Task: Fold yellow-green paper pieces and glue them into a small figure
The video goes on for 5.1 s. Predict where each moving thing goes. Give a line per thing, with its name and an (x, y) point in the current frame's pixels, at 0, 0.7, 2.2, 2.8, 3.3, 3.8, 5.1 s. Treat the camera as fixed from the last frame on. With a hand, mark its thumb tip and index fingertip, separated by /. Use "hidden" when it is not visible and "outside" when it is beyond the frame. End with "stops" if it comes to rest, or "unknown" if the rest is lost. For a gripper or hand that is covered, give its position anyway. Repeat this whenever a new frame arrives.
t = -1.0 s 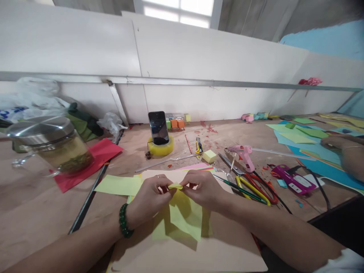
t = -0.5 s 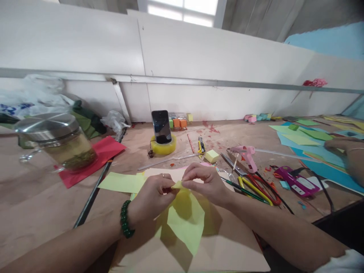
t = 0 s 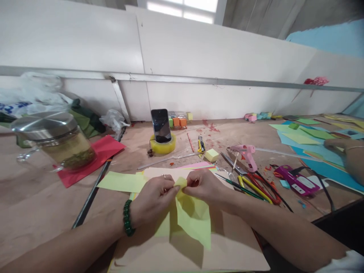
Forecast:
yellow-green origami paper piece: (191, 209) (187, 211) (182, 211) (184, 216) (187, 218) (181, 212) (180, 205)
left hand: (178, 184)/(169, 201) (176, 193)/(175, 199) (174, 192)/(179, 197) (172, 195)/(181, 196) (178, 193)/(180, 198) (183, 175)/(196, 173) (181, 180)/(189, 168)
right hand: (185, 190)/(188, 193) (183, 187)/(184, 190) (187, 187)/(182, 189) (177, 192)/(183, 191) (182, 190)/(181, 191) (183, 185)/(183, 187) (188, 183)/(182, 185)

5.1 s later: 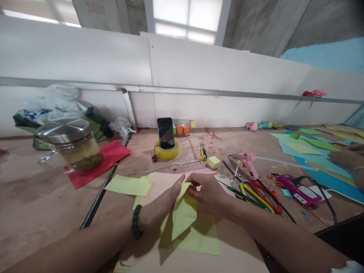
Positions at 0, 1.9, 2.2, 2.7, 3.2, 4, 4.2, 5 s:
yellow-green origami paper piece: (183, 209) (194, 174) (180, 174) (187, 191) (185, 197) (181, 190) (180, 188) (179, 185)
left hand: (186, 184)/(193, 174) (195, 206)/(184, 168) (182, 184)/(182, 184) (180, 193)/(178, 199) (173, 192)/(185, 192) (165, 192)/(169, 189) (165, 192)/(169, 189) (167, 187)/(167, 186)
right hand: (191, 188)/(185, 189) (190, 178)/(194, 184) (180, 192)/(189, 197) (190, 182)/(192, 185) (194, 190)/(185, 193) (196, 188)/(192, 194) (195, 192)/(187, 196) (191, 188)/(190, 194)

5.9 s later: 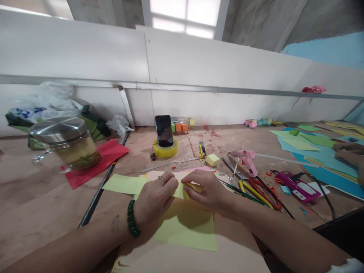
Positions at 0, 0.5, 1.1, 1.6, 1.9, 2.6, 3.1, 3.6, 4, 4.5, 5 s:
yellow-green origami paper piece: (181, 190) (182, 185) (182, 188) (184, 197) (184, 198) (183, 196) (184, 199) (184, 203) (182, 195) (180, 189) (178, 189)
left hand: (163, 193)/(172, 195) (166, 187)/(167, 188) (166, 190)/(168, 188) (169, 196)/(171, 195) (170, 198)/(171, 194) (173, 196)/(178, 190) (176, 193)/(180, 197) (178, 199)/(180, 204) (177, 190)/(176, 192) (175, 189)/(175, 190) (176, 187)/(178, 187)
right hand: (187, 187)/(182, 187) (186, 194)/(187, 179) (195, 185)/(192, 191) (196, 190)/(186, 189) (189, 193)/(182, 178) (184, 194)/(178, 171) (186, 191)/(178, 170) (183, 193)/(176, 178) (187, 189)/(182, 181) (189, 192)/(187, 190) (183, 183)/(181, 184)

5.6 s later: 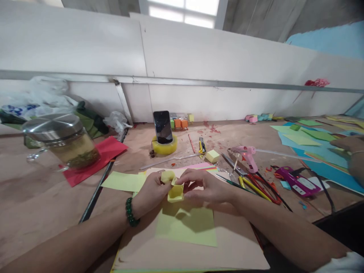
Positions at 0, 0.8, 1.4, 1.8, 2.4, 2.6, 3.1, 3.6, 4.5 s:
yellow-green origami paper piece: (173, 188) (177, 192) (175, 191) (175, 190) (178, 194) (178, 193) (180, 191) (182, 193) (182, 195)
left hand: (174, 182)/(170, 189) (175, 197)/(175, 196) (175, 190)/(176, 194) (175, 186)/(176, 191) (174, 189)/(171, 197) (172, 188)/(169, 195) (172, 189)/(174, 196) (178, 190)/(172, 197) (177, 191)/(175, 196)
right hand: (184, 199)/(176, 188) (183, 189)/(182, 189) (182, 187)/(180, 184) (181, 185)/(183, 186) (183, 186)/(184, 190) (182, 184)/(184, 183) (185, 183)/(183, 186) (189, 189)/(185, 189) (187, 187)/(180, 189)

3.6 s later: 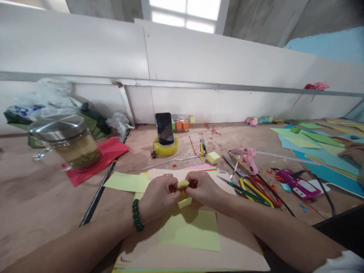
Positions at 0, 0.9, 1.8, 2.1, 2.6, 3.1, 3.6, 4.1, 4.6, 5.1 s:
right hand: (190, 190)/(187, 190) (188, 187)/(182, 189) (183, 181)/(185, 183) (184, 184)/(184, 187) (187, 181)/(188, 187) (189, 183)/(187, 187) (189, 185)/(184, 188) (192, 184)/(184, 185) (190, 185)/(186, 188) (188, 184)/(189, 190)

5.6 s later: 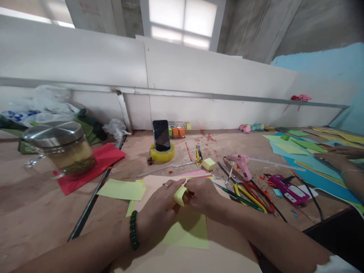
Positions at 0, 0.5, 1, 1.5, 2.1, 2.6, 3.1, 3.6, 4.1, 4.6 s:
yellow-green origami paper piece: (180, 196) (178, 194) (175, 199) (175, 198) (175, 203) (175, 194) (176, 191) (175, 193) stops
left hand: (175, 201)/(187, 180) (177, 201)/(186, 184) (176, 213)/(184, 196) (173, 215)/(189, 187) (182, 224)/(193, 202) (179, 209)/(186, 179) (177, 198)/(186, 182) (176, 198)/(186, 183) (174, 201)/(187, 178) (175, 207)/(183, 173)
right hand: (184, 192)/(189, 197) (184, 189)/(192, 199) (183, 204)/(182, 211) (182, 206)/(185, 212) (179, 214)/(182, 212) (178, 215)/(181, 208) (182, 196)/(181, 202) (180, 199)/(180, 202) (180, 202)/(179, 205) (184, 199)/(182, 206)

